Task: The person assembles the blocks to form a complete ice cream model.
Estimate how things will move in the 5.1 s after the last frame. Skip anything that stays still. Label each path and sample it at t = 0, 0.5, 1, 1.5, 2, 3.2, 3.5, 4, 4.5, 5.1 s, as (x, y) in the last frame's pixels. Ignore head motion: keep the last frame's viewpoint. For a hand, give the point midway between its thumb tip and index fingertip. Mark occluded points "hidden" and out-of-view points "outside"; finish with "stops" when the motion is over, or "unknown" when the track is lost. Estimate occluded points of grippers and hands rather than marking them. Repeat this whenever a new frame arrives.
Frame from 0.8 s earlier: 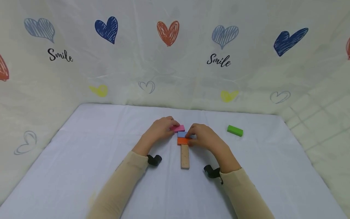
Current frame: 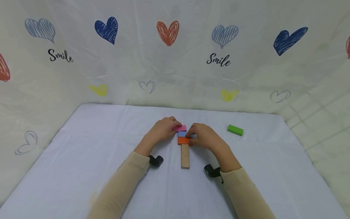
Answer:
left hand: (183, 129) (184, 129) (185, 129) (185, 129) (186, 130) (186, 130) (186, 130) (185, 130) (184, 138) (186, 139)
right hand: (192, 141) (192, 141) (192, 141) (192, 141) (192, 141) (192, 141) (192, 141) (192, 141) (193, 141) (199, 133)

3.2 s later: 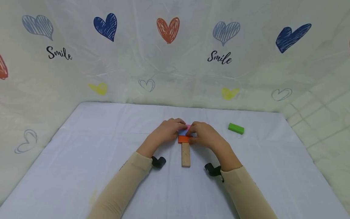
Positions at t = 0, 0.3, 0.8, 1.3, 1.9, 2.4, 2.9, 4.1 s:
left hand: (187, 129) (187, 129) (186, 129) (185, 137) stops
right hand: (192, 140) (192, 140) (193, 140) (193, 140) (199, 131) (224, 122) (239, 124) (236, 127)

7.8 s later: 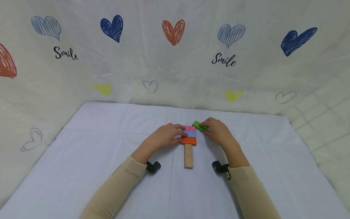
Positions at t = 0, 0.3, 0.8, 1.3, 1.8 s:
green block: (200, 127) (197, 125) (193, 124) (191, 123) (189, 124)
right hand: (207, 129) (206, 130) (203, 131) (201, 131) (199, 131)

